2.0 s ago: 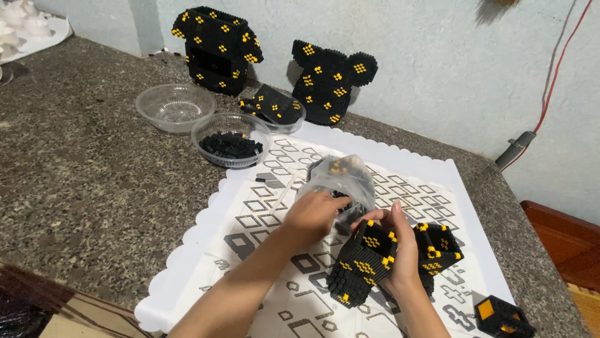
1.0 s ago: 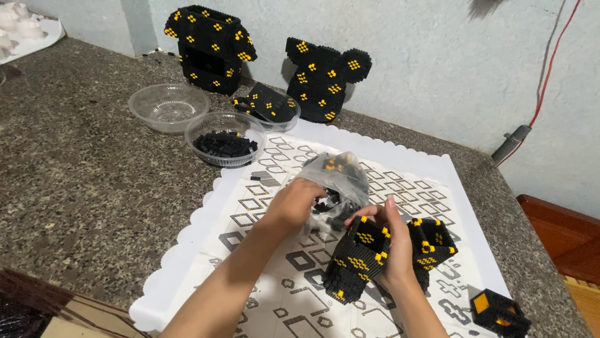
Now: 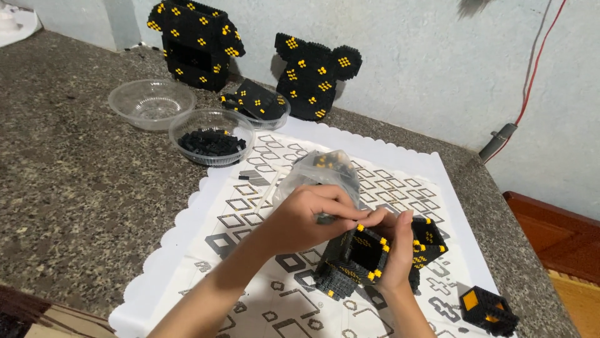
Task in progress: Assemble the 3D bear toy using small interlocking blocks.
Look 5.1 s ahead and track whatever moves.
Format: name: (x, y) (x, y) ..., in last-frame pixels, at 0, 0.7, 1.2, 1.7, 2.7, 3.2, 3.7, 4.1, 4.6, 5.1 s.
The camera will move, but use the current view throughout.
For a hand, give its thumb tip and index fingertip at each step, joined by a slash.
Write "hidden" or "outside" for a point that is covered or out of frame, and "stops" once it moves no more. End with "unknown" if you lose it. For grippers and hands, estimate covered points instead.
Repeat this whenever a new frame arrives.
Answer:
clear plastic bag of small blocks: (321, 180) (321, 180) (321, 180) (321, 180) (321, 180) (321, 180) (321, 180) (382, 205) (388, 213) (385, 216)
left hand: (355, 225)/(368, 215) (358, 227)/(361, 215) (354, 232)/(359, 225) (355, 231)/(356, 223) (346, 221)/(354, 226) (269, 190)/(268, 187) (272, 196)/(270, 191) (330, 214)/(342, 199) (338, 222)/(351, 206) (330, 199)/(348, 177)
right hand: (411, 212)/(361, 230) (410, 214)/(362, 233) (409, 217)/(360, 234) (409, 217)/(358, 234) (410, 217)/(358, 226) (409, 196)/(345, 209) (405, 198)/(341, 206) (402, 202)/(344, 211) (402, 201)/(349, 206) (401, 203)/(332, 214)

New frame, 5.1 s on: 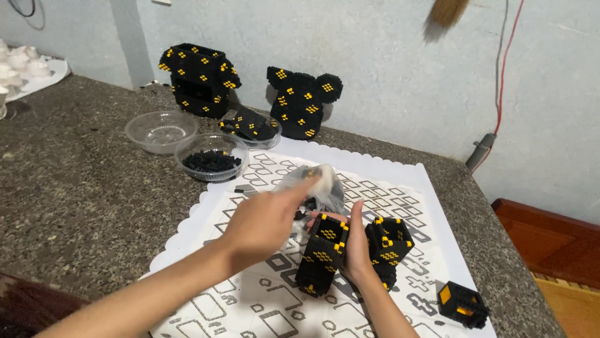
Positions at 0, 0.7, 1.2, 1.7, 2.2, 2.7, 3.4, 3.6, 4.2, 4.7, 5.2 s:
black and yellow block bear leg: (322, 254) (327, 259) (326, 258) (332, 258) (334, 254) (337, 252) (338, 245) (340, 243) stops
clear plastic bag of small blocks: (312, 192) (317, 194) (314, 192) (317, 194) (313, 193) (306, 181) stops
left hand: (292, 193)/(311, 177) (300, 193)/(327, 167) (304, 193)/(330, 177) (311, 202)/(324, 186) (296, 210)/(315, 201) (299, 226)/(307, 217) (335, 201)/(339, 195) (339, 207)/(345, 203) (341, 205)/(346, 203) (340, 209)/(348, 204) (339, 213)/(349, 206)
right hand: (363, 200)/(310, 214) (365, 204)/(314, 216) (365, 202)/(312, 216) (372, 204)/(323, 220) (376, 203)/(328, 217) (379, 200)/(332, 215) (386, 206)/(346, 211) (389, 209)/(348, 209) (385, 209)/(348, 209) (387, 211)/(349, 208) (388, 215)/(347, 210)

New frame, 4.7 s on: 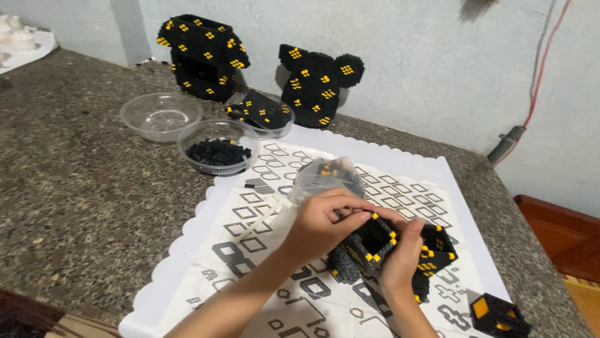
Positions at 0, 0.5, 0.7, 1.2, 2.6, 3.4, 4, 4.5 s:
black and yellow block bear leg: (363, 251) (365, 249) (366, 247) (366, 246) (368, 248) (352, 253) (342, 254) (339, 254)
clear plastic bag of small blocks: (327, 181) (327, 181) (327, 181) (327, 181) (327, 181) (327, 181) (333, 193) (342, 188)
left hand: (365, 214)/(374, 209) (364, 220)/(376, 212) (365, 221)/(367, 218) (367, 221)/(369, 215) (359, 226)/(360, 236) (299, 184)/(300, 186) (300, 184)/(304, 174) (343, 208)/(341, 231)
right hand: (420, 219)/(371, 210) (423, 225)/(369, 214) (425, 228)/(368, 213) (421, 234)/(371, 212) (417, 242)/(366, 217) (409, 212)/(351, 213) (391, 203)/(339, 215) (388, 204)/(343, 213)

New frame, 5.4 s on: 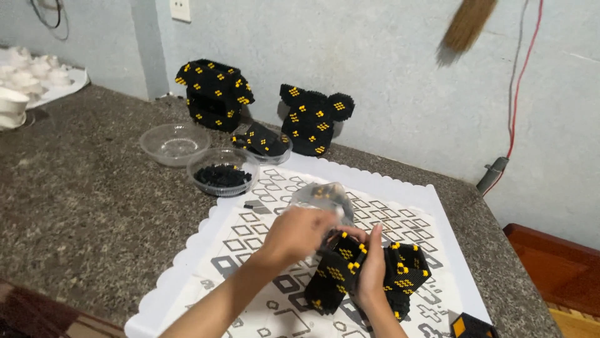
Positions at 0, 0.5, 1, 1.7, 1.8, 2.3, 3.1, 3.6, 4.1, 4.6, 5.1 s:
black and yellow block bear leg: (336, 273) (343, 276) (343, 274) (339, 270) (341, 271) (346, 270) (343, 272) (343, 272) (334, 261) (318, 263) (310, 264)
clear plastic bag of small blocks: (320, 207) (320, 211) (322, 215) (327, 211) (327, 211) (327, 211) (327, 211) (326, 217) (322, 210) stops
left hand: (336, 218)/(341, 230) (338, 242)/(336, 227) (347, 245)/(351, 241) (313, 233)/(323, 214) (318, 240)/(325, 223) (312, 247)/(325, 216) (328, 240)/(338, 233) (313, 213)/(325, 208) (275, 180)/(278, 175) (307, 211)/(319, 196) (317, 236)/(325, 229)
right hand: (380, 226)/(339, 230) (384, 225)/(340, 237) (383, 227)/(343, 237) (382, 226)/(340, 237) (381, 225)/(341, 237) (389, 223)/(344, 235) (386, 225)/(343, 237) (384, 224)/(340, 237) (384, 239)/(340, 228) (319, 276)/(318, 230) (307, 286)/(312, 236)

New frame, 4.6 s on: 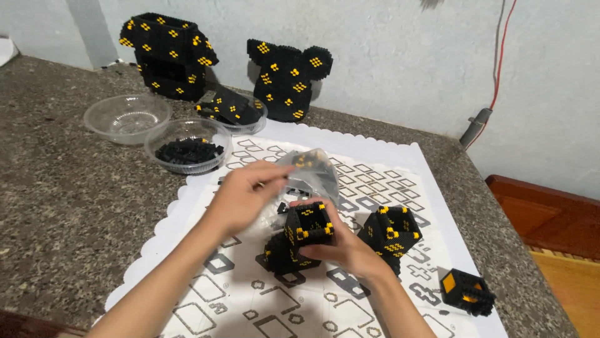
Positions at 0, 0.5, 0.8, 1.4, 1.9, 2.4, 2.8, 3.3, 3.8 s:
black and yellow block bear leg: (300, 239) (292, 241) (294, 241) (293, 242) (297, 241) (288, 243) (293, 254) (292, 248) (310, 257)
left hand: (284, 184)/(297, 166) (297, 210)/(306, 201) (295, 214)/(304, 206) (298, 216)/(303, 210) (289, 214)/(289, 230) (271, 191)/(278, 187) (228, 196)/(236, 196) (309, 212)/(305, 220) (310, 220)/(319, 193)
right hand: (303, 254)/(298, 204) (291, 265)/(292, 210) (291, 269)/(292, 212) (290, 271)/(289, 210) (288, 269)/(292, 215) (289, 260)/(287, 210) (302, 268)/(295, 219) (321, 249)/(304, 191) (326, 213)/(316, 206)

